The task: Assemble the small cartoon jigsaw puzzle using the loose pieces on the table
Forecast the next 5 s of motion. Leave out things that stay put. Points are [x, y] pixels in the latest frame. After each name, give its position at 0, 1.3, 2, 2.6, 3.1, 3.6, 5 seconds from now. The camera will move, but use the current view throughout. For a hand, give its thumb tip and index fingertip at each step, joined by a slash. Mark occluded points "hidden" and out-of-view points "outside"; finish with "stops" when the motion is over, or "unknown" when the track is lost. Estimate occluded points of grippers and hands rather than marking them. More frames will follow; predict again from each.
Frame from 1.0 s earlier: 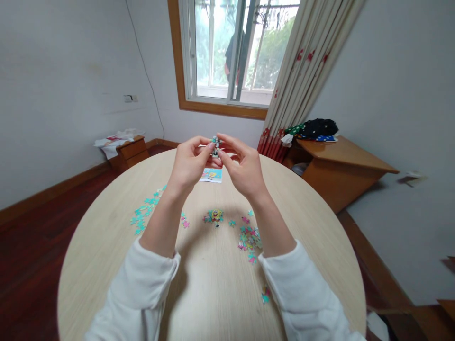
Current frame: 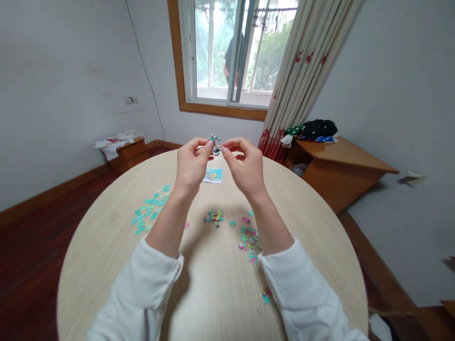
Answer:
black and white patterned puzzle piece: [216, 151] [217, 153] [216, 155] [222, 173] [220, 221] [216, 225] [215, 228]
teal and white puzzle piece: [214, 139] [214, 143] [214, 143] [208, 140] [202, 137] [206, 149] [211, 149]
left hand: [220, 137]/[214, 147] [222, 140]/[213, 151] [222, 140]/[213, 150] [210, 138]/[208, 148] [202, 137]/[201, 145] [206, 150]/[206, 155] [210, 150]/[210, 156]
right hand: [220, 147]/[222, 149] [221, 153]/[217, 154] [217, 154]/[214, 153] [220, 172]/[210, 168] [223, 219]/[219, 220] [219, 224]/[214, 224] [218, 226]/[212, 228]

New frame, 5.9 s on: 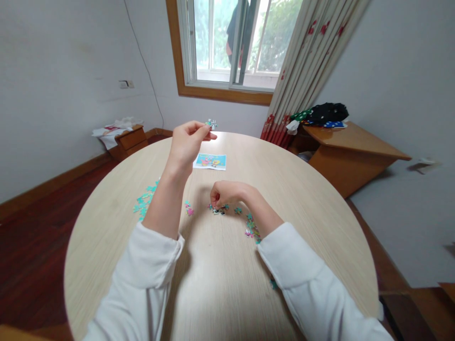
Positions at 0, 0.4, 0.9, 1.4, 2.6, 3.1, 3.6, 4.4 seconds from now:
teal and white puzzle piece: [212, 124] [211, 124] [210, 124] [210, 124] [216, 141] [220, 151] [220, 152] [214, 197]
left hand: [211, 126]/[211, 132] [209, 126]/[210, 132] [209, 126]/[210, 132] [208, 126]/[209, 132] [217, 142]/[214, 150] [221, 148]/[215, 157] [222, 152]/[218, 158] [207, 172]/[206, 176]
right hand: [219, 207]/[215, 209] [220, 209]/[216, 211] [220, 210]/[217, 212] [223, 208]/[217, 210] [217, 197]/[217, 196] [223, 152]/[214, 147] [215, 153]/[217, 156] [217, 195]/[215, 199]

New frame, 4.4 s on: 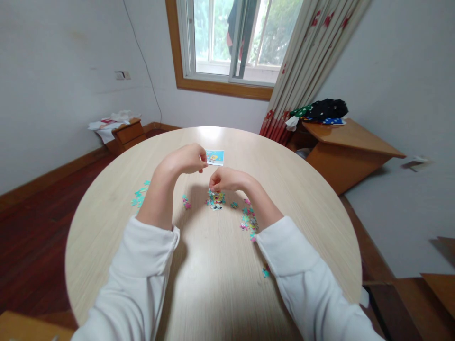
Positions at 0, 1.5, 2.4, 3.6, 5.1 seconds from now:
teal and white puzzle piece: [211, 191] [208, 199] [208, 194] [204, 196] hidden
right hand: [214, 190]/[212, 194] [211, 196]/[206, 197] [210, 192]/[206, 192] [207, 194]/[203, 194] unknown

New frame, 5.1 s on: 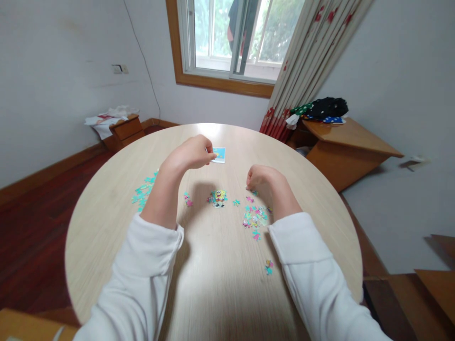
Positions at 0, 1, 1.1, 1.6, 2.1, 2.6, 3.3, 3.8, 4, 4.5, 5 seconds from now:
left hand: [213, 157]/[210, 163] [248, 208]/[250, 204] [247, 211]/[250, 206] [243, 197]/[244, 200] [213, 199]/[213, 192] [210, 204]/[214, 197] stops

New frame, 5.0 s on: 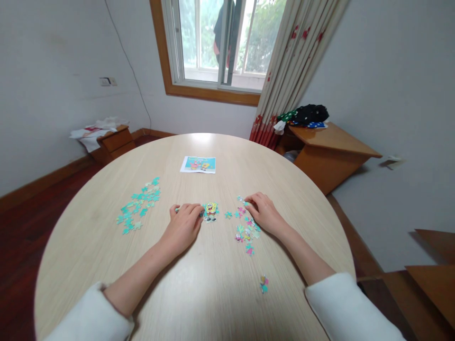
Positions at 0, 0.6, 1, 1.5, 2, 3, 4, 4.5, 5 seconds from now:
pale blue multicolored puzzle piece: hidden hidden hidden [253, 222] [253, 222] [253, 222] [252, 221] [230, 209] [214, 218]
left hand: [199, 216]/[205, 212] [198, 215]/[201, 215] [199, 213]/[202, 213] [199, 212]/[202, 212] [199, 213]/[202, 211] [197, 216]/[199, 214] [198, 216]/[201, 215] [205, 212]/[206, 209] [213, 221]/[214, 212]
right hand: [247, 206]/[244, 204] [249, 204]/[244, 202] [247, 204]/[244, 203] [247, 204]/[244, 202] [247, 204]/[245, 203] [256, 207]/[253, 208] [256, 221]/[256, 224] [229, 215]/[236, 210] [216, 221]/[223, 220]

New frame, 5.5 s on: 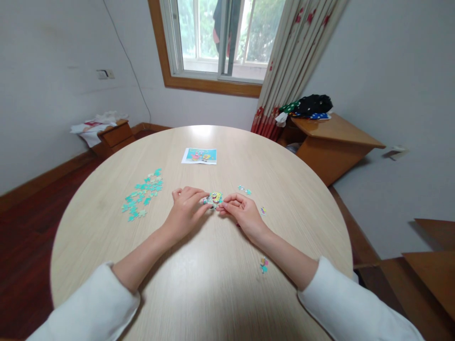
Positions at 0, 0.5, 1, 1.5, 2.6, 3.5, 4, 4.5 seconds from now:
left hand: [207, 203]/[210, 198] [206, 207]/[207, 203] [205, 210]/[206, 206] [205, 209]/[207, 205] [207, 209]/[207, 208] [200, 207]/[210, 206] [197, 208]/[207, 211] [197, 209]/[208, 212]
right hand: [220, 203]/[224, 203] [223, 212]/[210, 204] [219, 218]/[207, 204] [217, 221]/[207, 207] [214, 223]/[207, 208] [214, 223]/[206, 208] [215, 223]/[206, 209] [217, 218]/[208, 204]

